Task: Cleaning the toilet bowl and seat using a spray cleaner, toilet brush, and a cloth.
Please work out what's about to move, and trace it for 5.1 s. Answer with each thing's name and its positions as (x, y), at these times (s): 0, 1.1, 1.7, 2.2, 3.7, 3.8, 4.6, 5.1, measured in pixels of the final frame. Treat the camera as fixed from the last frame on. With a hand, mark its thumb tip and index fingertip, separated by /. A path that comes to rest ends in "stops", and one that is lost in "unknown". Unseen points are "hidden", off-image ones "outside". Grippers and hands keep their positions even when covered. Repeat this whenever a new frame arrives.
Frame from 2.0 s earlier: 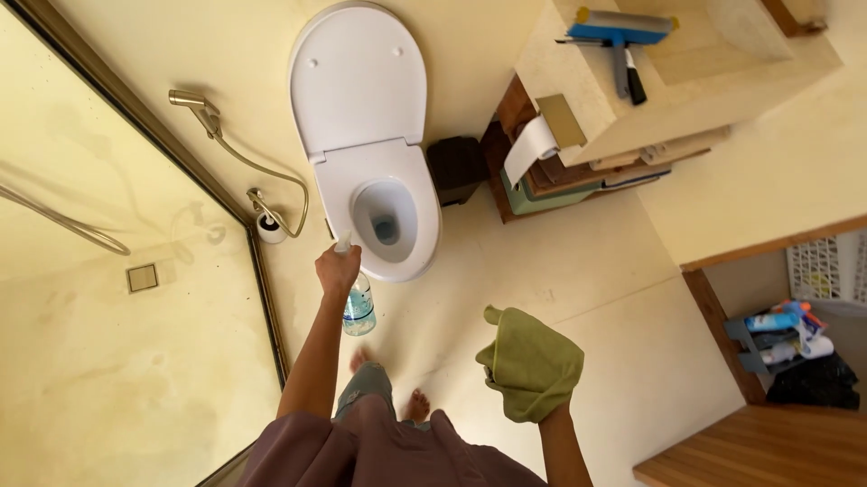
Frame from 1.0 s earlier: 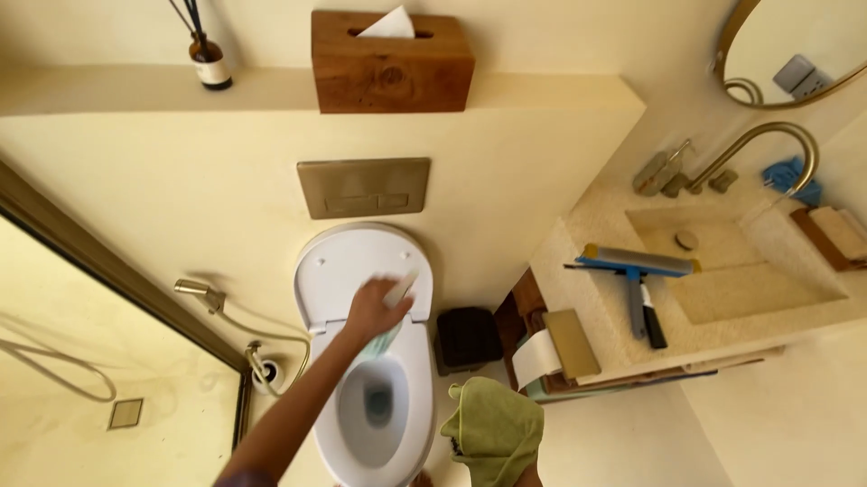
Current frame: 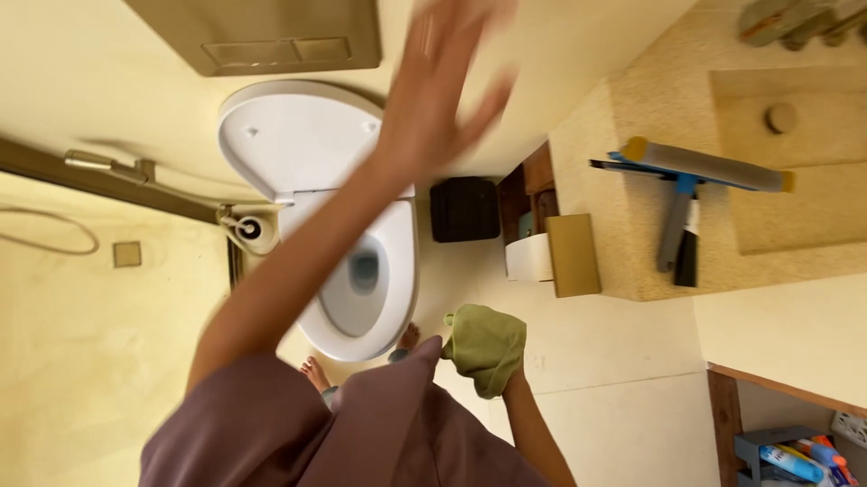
green cloth: (485, 348) (428, 330) (438, 271) (420, 184) hidden (492, 247) (459, 220) (459, 220)
white toilet seat: (360, 277) (365, 276) (356, 240) (351, 160) (401, 165) stops
toilet brush with white handle and black bristles: (247, 229) (247, 229) (247, 229) (247, 229) (247, 229) (256, 239) (266, 246) (259, 272)
round white brush holder: (255, 234) (255, 234) (255, 234) (255, 234) (255, 234) (255, 234) (278, 248) (292, 304)
left hand: (496, 74)/(492, 13) (305, 397)/(307, 394) (288, 371)/(290, 368) (267, 327)/(270, 321) (263, 236)/(251, 229) (268, 237)/(255, 229) (281, 251)/(280, 243) (272, 275)/(269, 274)
right hand: (457, 342)/(460, 326) (443, 304)/(421, 310) (446, 241)/(434, 238) (425, 160)/(413, 157) unknown

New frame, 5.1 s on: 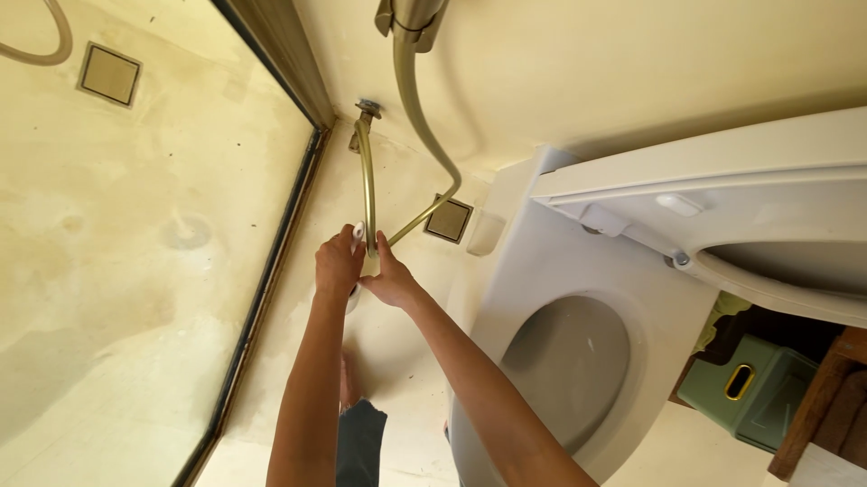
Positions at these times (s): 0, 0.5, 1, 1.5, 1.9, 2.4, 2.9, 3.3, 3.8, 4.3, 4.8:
toilet brush with white handle and black bristles: (358, 246) (364, 363) outside (545, 413) (556, 376) (568, 370) (635, 419) (624, 425) (536, 465) (525, 438) (527, 348)
round white brush holder: (352, 291) (371, 302) stops
left hand: (360, 246)/(353, 241) (374, 386)/(366, 379) outside outside outside outside outside outside outside outside outside
right hand: (367, 281)/(384, 232) (392, 384)/(391, 367) outside (550, 464)/(540, 466) (552, 402)/(545, 406) (560, 416)/(551, 402) (637, 483)/(626, 438) (630, 480)/(618, 438) outside/(544, 477) outside/(538, 463) (520, 380)/(527, 356)

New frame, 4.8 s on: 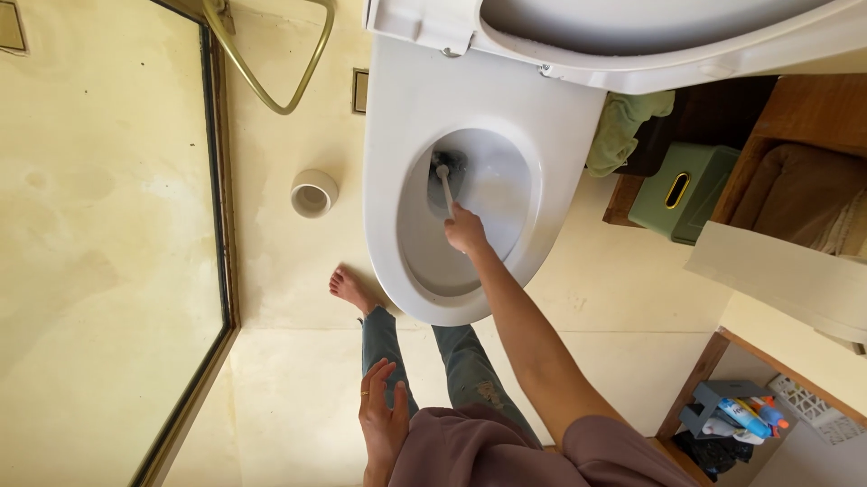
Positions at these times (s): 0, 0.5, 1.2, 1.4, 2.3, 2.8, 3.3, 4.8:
toilet brush with white handle and black bristles: (447, 189) (450, 204) (458, 270) (452, 253) (467, 298) (527, 209) (496, 263) (502, 198)
left hand: (398, 383)/(390, 365) (395, 386)/(389, 369) (407, 382)/(403, 365) (404, 371)/(395, 352) (398, 323)/(379, 305) (397, 333)/(379, 315) (396, 340)/(380, 322) (394, 355)/(381, 336)
right hand: (452, 222)/(458, 202) (453, 246)/(460, 223) (511, 321)/(490, 287) (517, 317)/(492, 279) (538, 335)/(502, 303) (570, 295)/(545, 264) (562, 295)/(540, 254) (525, 257)/(531, 232)

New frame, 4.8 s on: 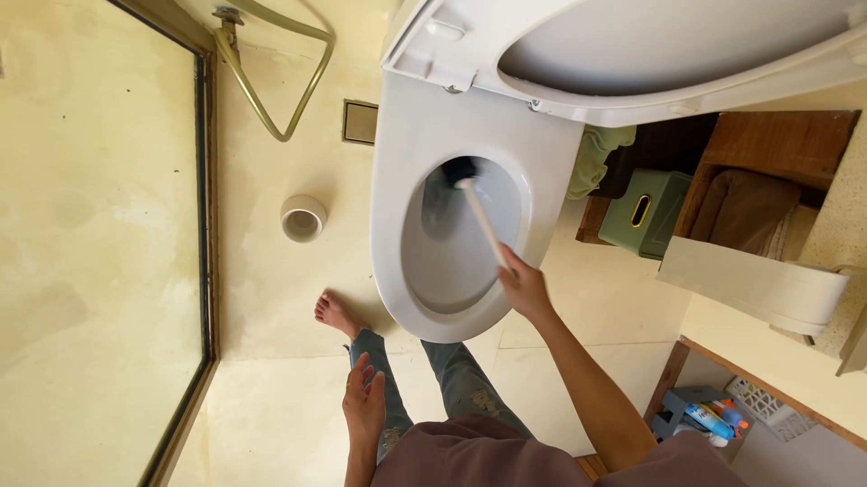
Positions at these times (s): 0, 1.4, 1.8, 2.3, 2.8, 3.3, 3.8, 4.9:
toilet brush with white handle and black bristles: (480, 214) (508, 270) (487, 262) (449, 216) (453, 210) (512, 262) (456, 319) (425, 323)
left hand: (376, 372)/(363, 353) (382, 366)/(366, 348) (377, 366)/(362, 348) (374, 366)/(360, 350) (374, 362)/(360, 346) (376, 363)/(362, 347) (391, 372)/(379, 355) (382, 454)/(355, 439)
right hand: (503, 270)/(507, 245) (523, 330)/(520, 307) (517, 301)/(511, 275) (465, 244)/(467, 232) (482, 236)/(479, 221) (537, 315)/(533, 297) (495, 345)/(480, 322) (449, 395)/(445, 349)

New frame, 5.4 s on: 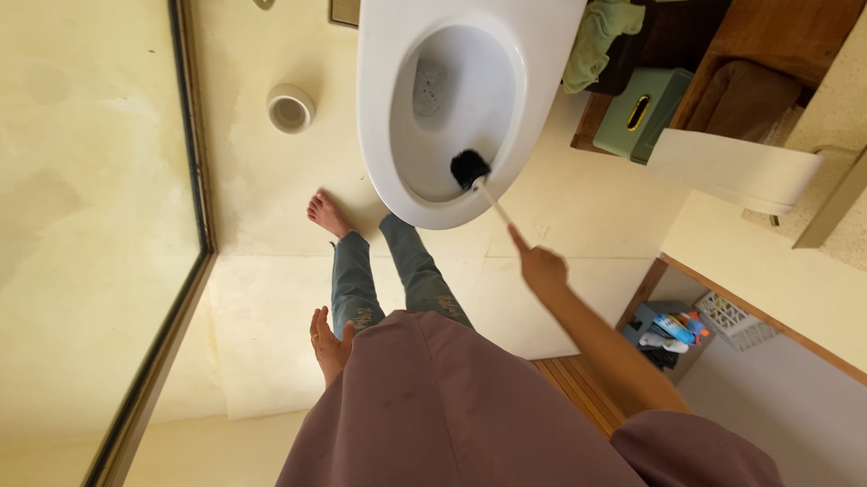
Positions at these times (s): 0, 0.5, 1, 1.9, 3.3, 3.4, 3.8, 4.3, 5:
toilet brush with white handle and black bristles: (490, 200) (485, 165) (448, 195) (424, 148) (408, 113) (402, 124) (401, 166) (424, 199) (399, 177)
left hand: (350, 324)/(325, 307) (351, 311)/(329, 296) (355, 296)/(332, 281) (365, 280)/(343, 267) (358, 269)/(341, 254) (358, 259)/(340, 242) (357, 250)/(339, 234) (352, 250)/(334, 228) (352, 252)/(334, 226)
right hand: (473, 274)/(463, 235) (514, 231)/(501, 192) (477, 235)/(458, 198) (438, 198)/(438, 162) (413, 205)/(418, 161) (409, 214)/(416, 166) (448, 239)/(433, 194) (454, 232)/(436, 197) (417, 231)/(412, 196)

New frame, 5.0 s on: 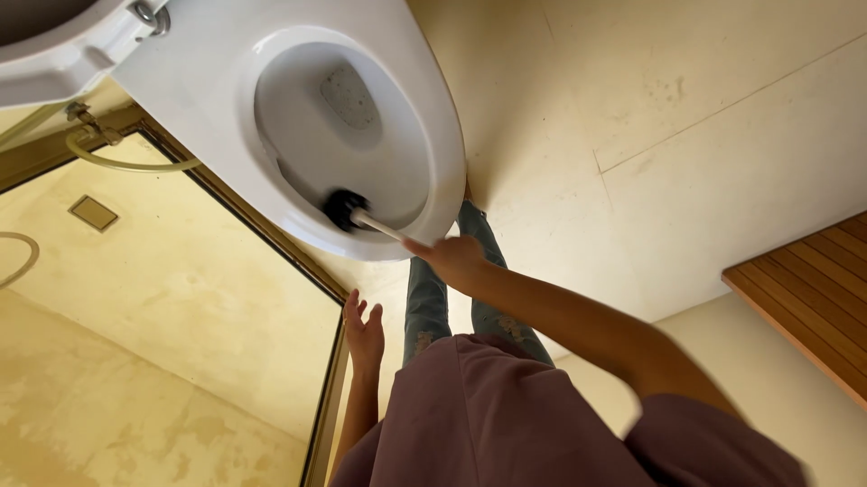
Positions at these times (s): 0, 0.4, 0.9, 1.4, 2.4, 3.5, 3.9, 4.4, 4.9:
toilet brush with white handle and black bristles: (375, 225) (320, 205) (323, 211) (319, 203) (407, 191) (466, 85) (469, 77) (458, 114) (445, 206)
left hand: (378, 310)/(357, 294) (381, 315)/(359, 299) (379, 329)/(359, 312) (378, 336)/(359, 319) (388, 333)/(370, 321) (423, 327)/(409, 317) (421, 325)/(408, 316) (420, 322)/(408, 312) (417, 311)/(405, 301)
right hand: (427, 258)/(399, 232) (395, 279)/(360, 236) (364, 278)/(356, 233) (359, 249)/(348, 210) (422, 210)/(426, 188) (550, 141)/(508, 124) (557, 157)/(514, 135) (543, 180)/(501, 159) (489, 233)/(457, 195)

